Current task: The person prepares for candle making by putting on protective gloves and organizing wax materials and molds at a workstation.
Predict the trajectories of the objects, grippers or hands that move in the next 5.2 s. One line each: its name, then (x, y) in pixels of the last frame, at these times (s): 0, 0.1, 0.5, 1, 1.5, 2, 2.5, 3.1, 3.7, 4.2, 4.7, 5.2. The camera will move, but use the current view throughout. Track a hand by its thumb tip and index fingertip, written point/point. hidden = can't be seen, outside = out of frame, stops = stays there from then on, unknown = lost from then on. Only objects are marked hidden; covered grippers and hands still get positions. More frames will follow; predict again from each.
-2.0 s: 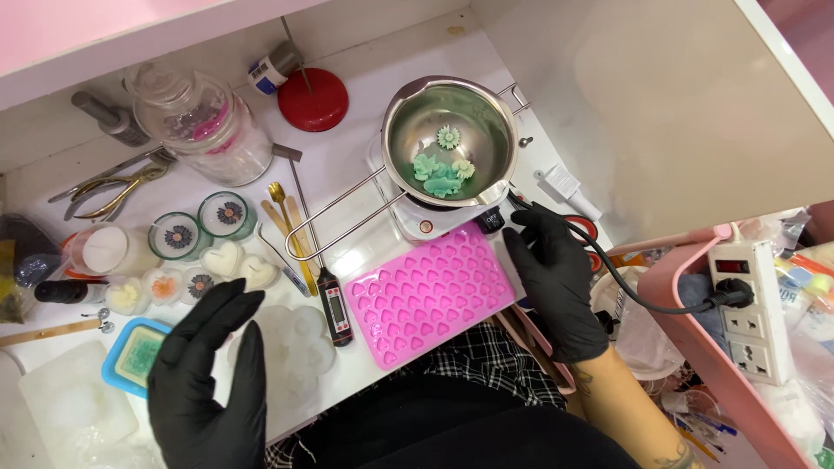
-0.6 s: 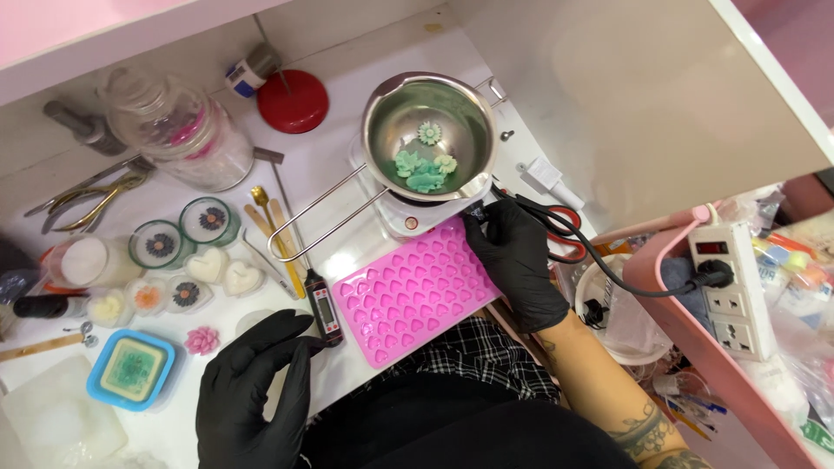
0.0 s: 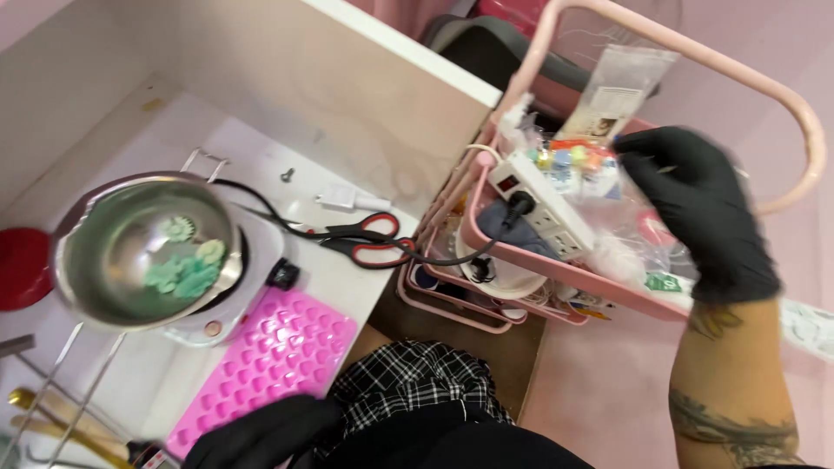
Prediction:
steel melting pot with wire handle: (146, 253) (146, 253) (146, 253) (146, 253) (146, 253) (146, 253) (146, 253) (146, 253) (175, 261) (172, 257) (196, 263) (204, 264)
right hand: (618, 168)/(613, 150) (578, 183)/(579, 162) (511, 190)/(528, 171) (568, 170)/(565, 160) (300, 308)/(315, 270) (304, 304)/(320, 273) (300, 306)/(313, 274) (304, 298)/(323, 275) (302, 295)/(318, 272) (305, 295)/(316, 268) (315, 292)/(311, 258) (326, 286)/(314, 248)

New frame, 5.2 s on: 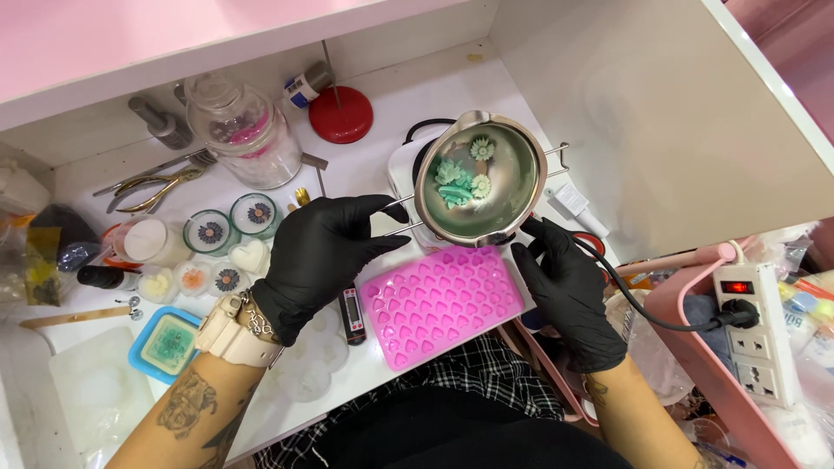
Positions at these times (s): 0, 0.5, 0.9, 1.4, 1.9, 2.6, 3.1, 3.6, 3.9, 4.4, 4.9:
steel melting pot with wire handle: (480, 180) (474, 163) stops
square cream and green wax block: (171, 344) (171, 344) (165, 345) (158, 347) (189, 324) (146, 327) (324, 332) (400, 310) (400, 311) (394, 315) (396, 319)
left hand: (399, 243)/(396, 210) (418, 231)/(401, 192) (232, 275)/(205, 229) (145, 383)/(103, 357) (199, 345)/(154, 334) (150, 348)/(130, 328) (268, 394)/(265, 341) (388, 367)/(352, 272) (381, 368)/(350, 263) (369, 375)/(343, 266) (369, 376)/(348, 272)
right hand: (519, 256)/(529, 221) (526, 257)/(534, 225) (578, 265)/(572, 251) (455, 319)/(446, 308) (464, 317)/(452, 303) (467, 316)/(455, 300) (379, 375)/(351, 297) (425, 326)/(425, 294) (422, 331)/(420, 299) (424, 341)/(406, 302) (430, 343)/(403, 308)

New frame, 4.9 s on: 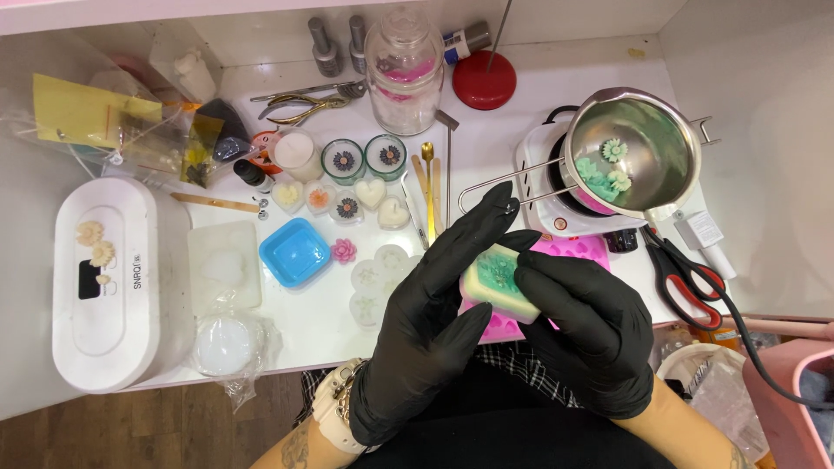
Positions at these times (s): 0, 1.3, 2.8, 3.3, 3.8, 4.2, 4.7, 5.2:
square cream and green wax block: (502, 281) (515, 267) (641, 79) (648, 79) (649, 76) (654, 75) (670, 67) (669, 63)
left hand: (490, 320)/(497, 217) (510, 296)/(503, 183) (648, 82)/(672, 22) (658, 81)/(677, 21) (659, 82)/(679, 17) (668, 77)/(684, 12) (671, 80)/(698, 0) (655, 94)/outside
right hand: (529, 315)/(524, 271) (536, 302)/(544, 263) (666, 107)/(661, 88) (673, 104)/(668, 85) (676, 100)/(669, 87) (682, 98)/(681, 86) (700, 92)/(694, 79) (695, 88)/(684, 66)

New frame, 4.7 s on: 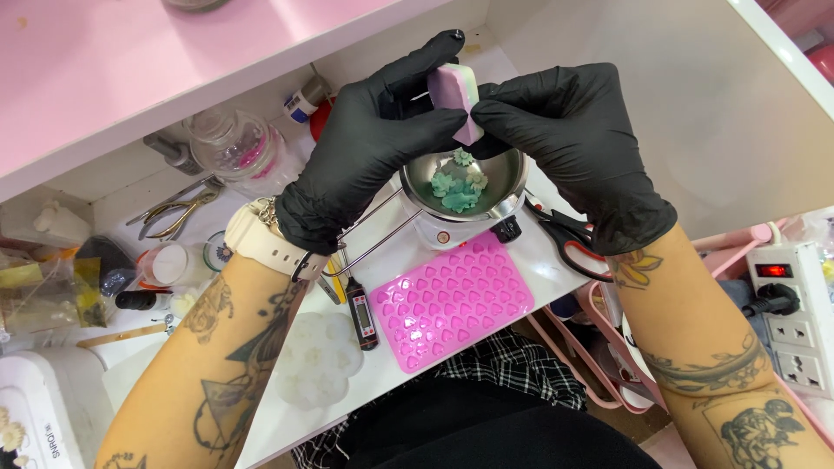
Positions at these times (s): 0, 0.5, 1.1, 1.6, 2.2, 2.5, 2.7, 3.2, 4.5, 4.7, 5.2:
square cream and green wax block: (456, 102) (455, 98) (457, 95) (453, 110) (470, 125) (468, 113) (470, 109) (458, 94) (90, 462) (95, 403) (77, 430)
left hand: (453, 117)/(452, 40) (456, 126)/(455, 36) (470, 133)/(471, 42) (488, 146)/(466, 35) (509, 165)/(480, 34) (482, 144)/(473, 31) (467, 113)/(474, 37) (452, 94)/(467, 43) (36, 466)/(43, 422) outside/(7, 464) outside/(65, 445)
right hand: (491, 113)/(486, 101) (480, 114)/(466, 98) (488, 119)/(477, 104) (499, 134)/(490, 118) (520, 138)/(513, 120) (512, 139)/(504, 118) (509, 135)/(500, 114) (504, 133)/(494, 103) (251, 377)/(222, 340) (193, 343)/(182, 322) (242, 353)/(230, 318)

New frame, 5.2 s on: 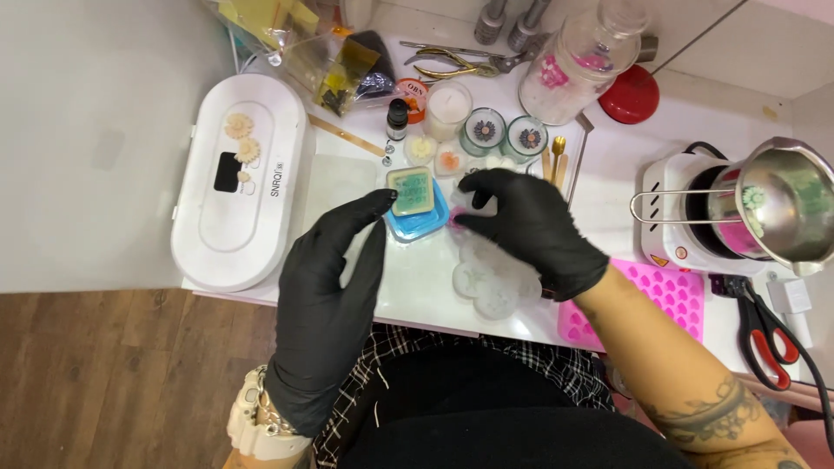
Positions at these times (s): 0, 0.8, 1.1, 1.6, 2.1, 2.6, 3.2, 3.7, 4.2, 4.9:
square cream and green wax block: (410, 191) (423, 210) (414, 212) (420, 208) stops
pink wax flower: (456, 219) (454, 211) (424, 216) stops
left hand: (380, 234)/(387, 196) (420, 249)/(411, 192) (422, 242)/(402, 197) (377, 207)/(406, 164) (536, 114)/(537, 95) (570, 43)/(580, 21) (513, 96)/(516, 96) (464, 248)/(462, 223) (474, 279)/(475, 264) (503, 308)/(487, 251)
right hand: (459, 220)/(463, 184) (448, 226)/(451, 194) (419, 235)/(420, 191) (580, 308)/(561, 295) (671, 338)/(660, 317) (689, 332)/(682, 307) (688, 327)/(682, 303) (654, 318)/(644, 292) (617, 301)/(608, 275) (540, 300)/(540, 244)

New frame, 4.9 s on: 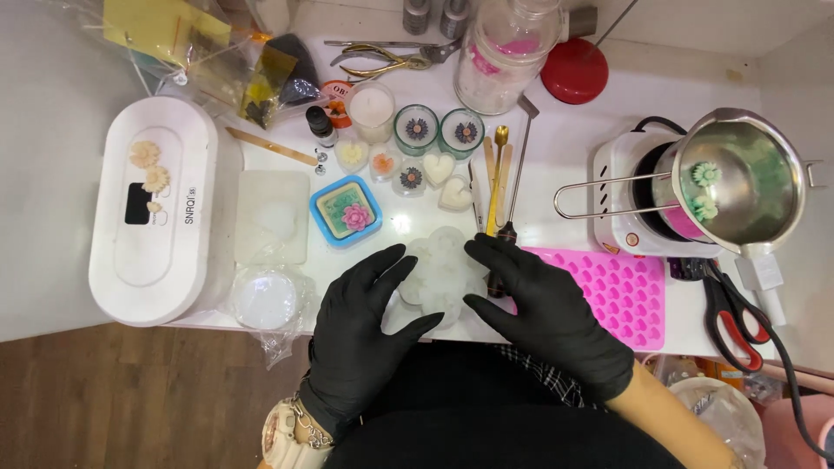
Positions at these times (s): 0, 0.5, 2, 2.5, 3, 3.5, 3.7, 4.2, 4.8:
black digital probe thermometer: (503, 248) (503, 248) (503, 248) (503, 248) (503, 248) (505, 259) (512, 259) (517, 234) (534, 241)
left hand: (431, 316)/(411, 259) (421, 313)/(408, 260) (116, 290)/(101, 260) (404, 291)/(409, 285) (448, 294)/(445, 278) (429, 295)/(433, 270) (422, 290)/(430, 270) (429, 291)/(437, 270) (431, 286)/(439, 270)
right hand: (473, 304)/(470, 246) (434, 217)/(468, 175) (483, 283)/(479, 253) (741, 349)/(735, 334) (605, 324)/(610, 289) (500, 251)/(501, 233) (523, 259)/(511, 243) (516, 225)/(514, 208) (569, 294)/(562, 257)

